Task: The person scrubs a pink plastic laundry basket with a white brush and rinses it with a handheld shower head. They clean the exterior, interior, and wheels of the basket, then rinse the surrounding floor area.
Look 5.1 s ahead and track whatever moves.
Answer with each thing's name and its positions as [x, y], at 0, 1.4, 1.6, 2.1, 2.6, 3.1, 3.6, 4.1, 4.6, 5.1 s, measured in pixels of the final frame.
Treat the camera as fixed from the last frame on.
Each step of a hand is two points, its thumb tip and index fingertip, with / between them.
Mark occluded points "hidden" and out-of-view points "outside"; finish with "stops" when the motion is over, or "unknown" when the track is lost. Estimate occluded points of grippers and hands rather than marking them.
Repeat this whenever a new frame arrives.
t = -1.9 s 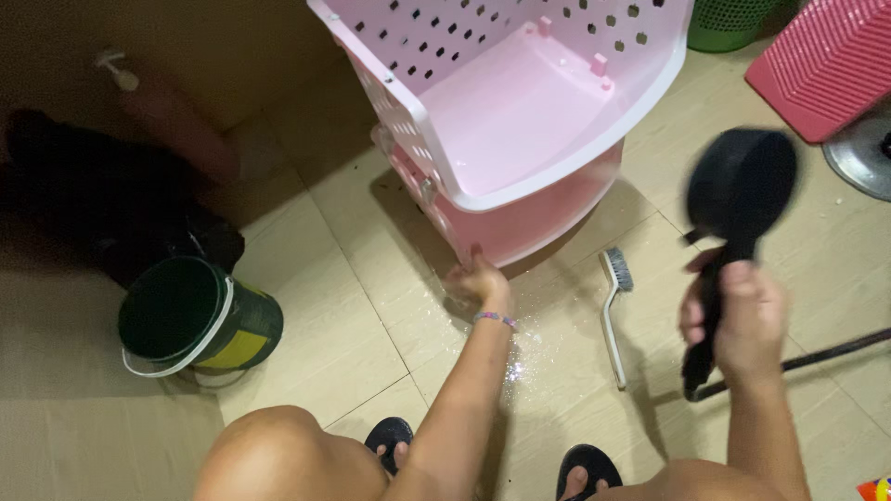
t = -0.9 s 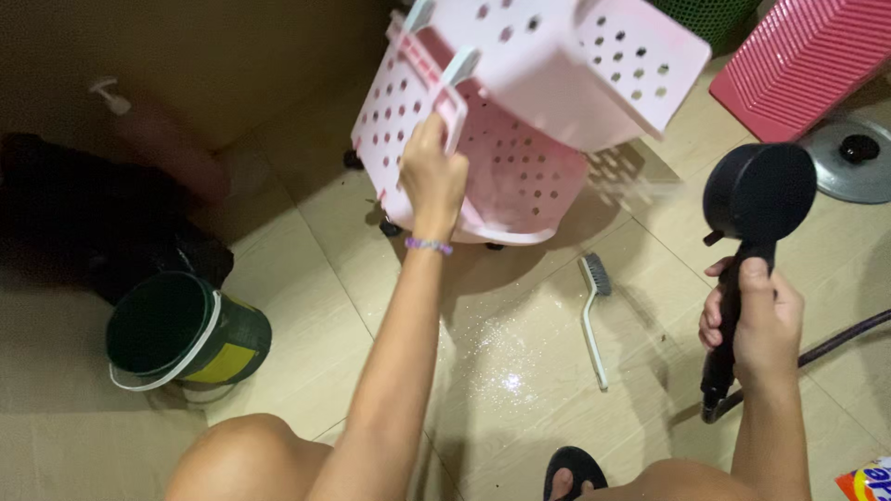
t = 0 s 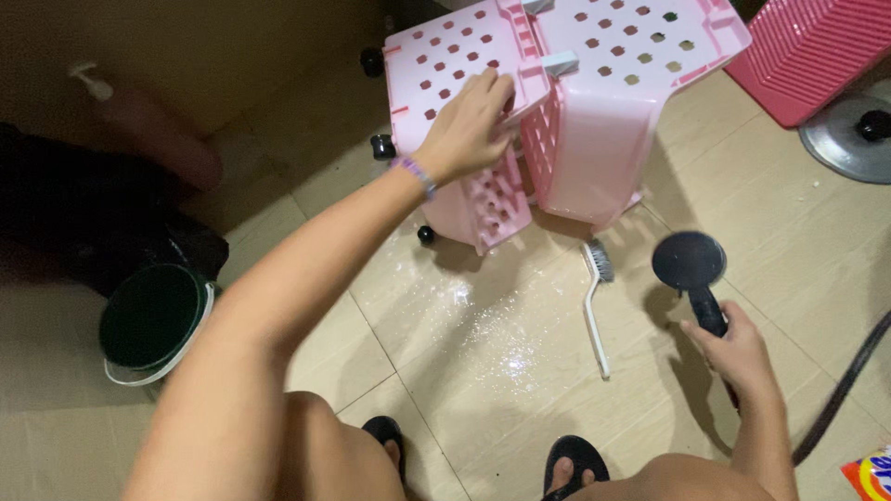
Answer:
pink two-tier plastic laundry basket: [543, 104] [552, 122] stops
black handheld shower head: [700, 295] [619, 287] [614, 302] [577, 307] [602, 285] [569, 286] stops
white long-handled scrub brush: [590, 302] [559, 318] [573, 336] [573, 336] [573, 336] [563, 332] [510, 238] [511, 181] [501, 182] [501, 206]
left hand: [505, 131]/[504, 102] [477, 183]/[482, 126] [476, 182]/[485, 128] [474, 182]/[481, 126] [473, 182]/[480, 129] [472, 182]/[480, 131] [462, 173]/[474, 123] [455, 183]/[469, 134] [448, 181]/[466, 132] [447, 187]/[470, 133]
right hand: [684, 329]/[703, 322] [591, 313]/[609, 294] [617, 332]/[633, 302] [585, 329]/[588, 322] [609, 309]/[630, 286] [560, 342]/[573, 337] [518, 253]/[522, 238] [490, 217]/[497, 195] [490, 188]/[517, 152] [495, 234]/[489, 194]

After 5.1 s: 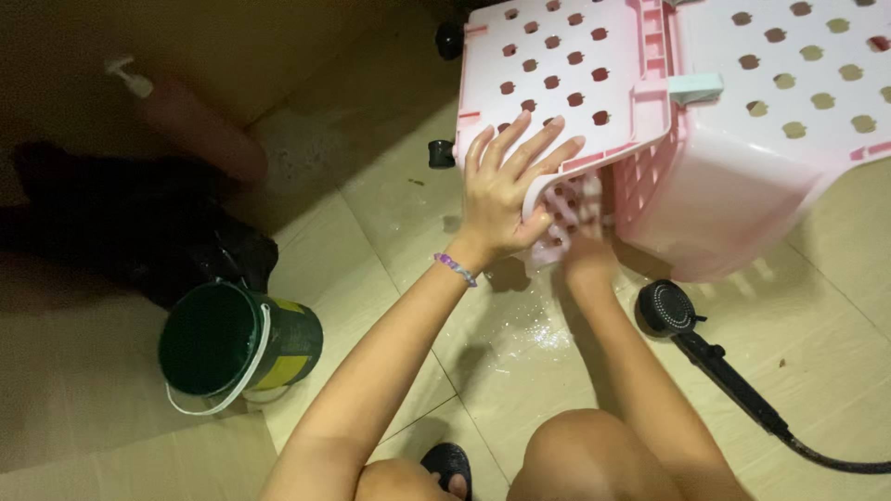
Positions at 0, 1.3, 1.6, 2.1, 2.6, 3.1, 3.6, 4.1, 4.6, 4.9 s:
white long-handled scrub brush: [590, 216] hidden hidden hidden hidden hidden [562, 229] [584, 251] [598, 266] [590, 273]
right hand: [574, 243]/[570, 197] [595, 150]/[636, 95] [582, 164]/[616, 113] [549, 169]/[563, 121] [549, 176]/[558, 131] [529, 192]/[529, 146] [543, 214]/[535, 171] [568, 238]/[560, 195] [577, 274]/[597, 258] [581, 278]/[582, 262]

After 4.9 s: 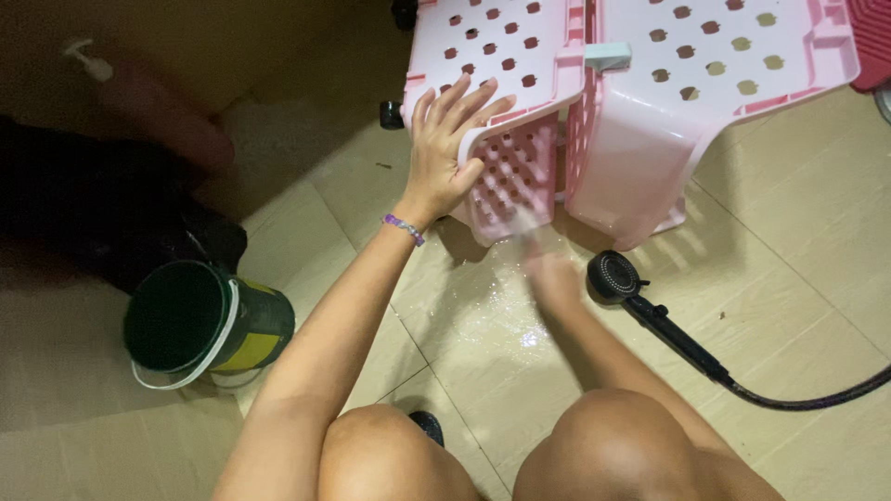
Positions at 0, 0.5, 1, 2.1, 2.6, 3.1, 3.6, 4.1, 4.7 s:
pink two-tier plastic laundry basket: [589, 92] [589, 92] [584, 109] [585, 115] [593, 113] [596, 116] [596, 107] [600, 104] [585, 109]
white long-handled scrub brush: [533, 242] [511, 244] [510, 239] [527, 195] [496, 200] [518, 192] [541, 183] [538, 202] [514, 225]
left hand: [475, 168]/[508, 103] [487, 170]/[523, 118] [464, 174]/[508, 119] [472, 167]/[502, 123] [485, 170]/[511, 120] [483, 165]/[512, 124] [470, 171]/[511, 114] [478, 165]/[514, 111] [469, 124]/[504, 115]
right hand: [529, 250]/[532, 236] [486, 216]/[487, 169] [494, 226]/[473, 200] [498, 201]/[506, 157] [482, 165]/[503, 126] [465, 156]/[472, 118] [514, 191]/[515, 148] [516, 191]/[509, 145] [483, 197]/[496, 158]

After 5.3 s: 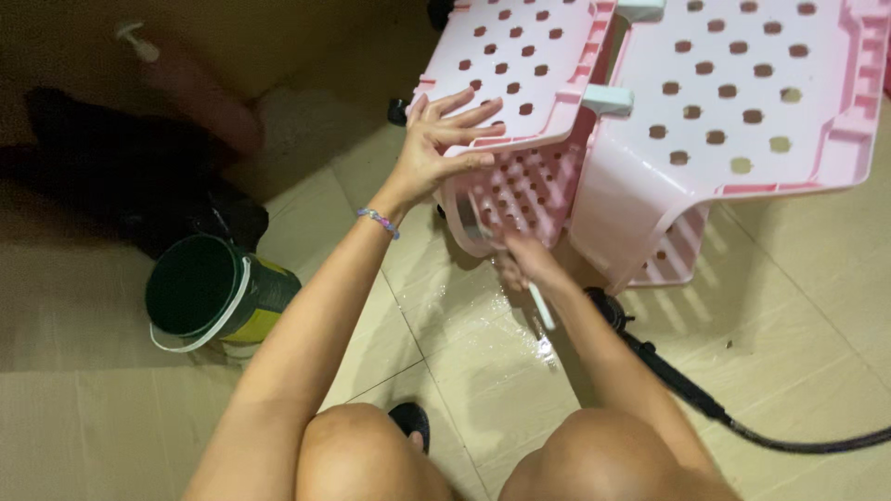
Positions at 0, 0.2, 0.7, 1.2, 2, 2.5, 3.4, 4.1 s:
white long-handled scrub brush: [511, 262] [512, 268] [510, 257] [498, 246] [493, 239] [509, 228] [491, 250] [518, 308]
left hand: [494, 165]/[499, 134] [490, 136]/[503, 132] [468, 114]/[486, 135] [475, 127]/[490, 133] [475, 128]/[491, 130] [477, 127]/[493, 96] [480, 129]/[499, 102] [480, 119]/[498, 96]
right hand: [499, 232]/[490, 226] [494, 236]/[491, 240] [492, 230]/[489, 242] [481, 222]/[478, 214] [478, 215]/[478, 195] [467, 201]/[453, 196] [487, 226]/[474, 238] [512, 290]/[510, 275]

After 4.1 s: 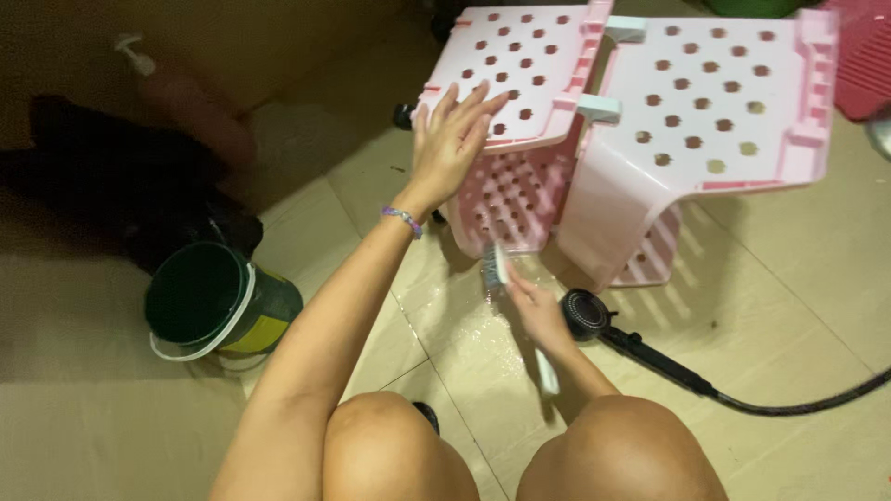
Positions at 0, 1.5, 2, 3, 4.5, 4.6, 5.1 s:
pink two-tier plastic laundry basket: [585, 136] [604, 128] [556, 104] [570, 93] [564, 82] [565, 80] [566, 98]
white long-handled scrub brush: [518, 306] [697, 340] [581, 281] [583, 293] [541, 300] [553, 293] [668, 296]
left hand: [486, 121]/[501, 101] [635, 213]/[631, 186] [647, 174]/[623, 172] [654, 136]/[641, 160] [641, 189]/[622, 165] [643, 189]/[626, 164] [619, 74]/[613, 23]
right hand: [512, 289]/[509, 275] [705, 331]/[721, 305] [587, 283]/[600, 259] [594, 283]/[595, 260] [555, 275]/[544, 283] [574, 269]/[557, 272] [652, 295]/[678, 264]

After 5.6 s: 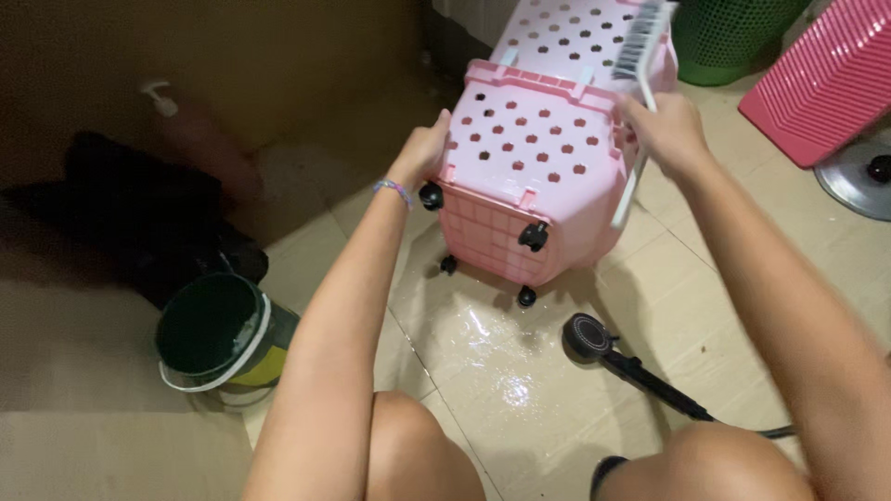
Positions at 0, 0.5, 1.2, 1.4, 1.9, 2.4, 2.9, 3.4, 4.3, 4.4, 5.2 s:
pink two-tier plastic laundry basket: [550, 132] [562, 124] [642, 146] [645, 145] [630, 132] [630, 128] [613, 137] [605, 128] [574, 127] [566, 134] [529, 154]
white long-handled scrub brush: [646, 104] [660, 109] [792, 183] [790, 172] [792, 141] [767, 111] [640, 214] [663, 196] [692, 207] [655, 213] [616, 230]
left hand: [445, 110]/[451, 146] [443, 114]/[456, 138] [510, 163]/[513, 181] [520, 147]/[536, 162] [531, 173]/[500, 153] [560, 154]/[531, 108] [530, 154]/[511, 137] [532, 148]/[522, 136] [524, 202]/[512, 184] [522, 219]/[509, 202] [459, 266]/[455, 246]
right hand: [621, 102]/[623, 123] [636, 129]/[636, 116] [761, 211]/[767, 211] [739, 208]/[728, 210] [764, 162]/[773, 161] [753, 132]/[792, 125] [651, 196]/[652, 183] [658, 195]/[664, 223] [670, 195]/[672, 170] [635, 199]/[636, 174] [599, 229]/[605, 223]

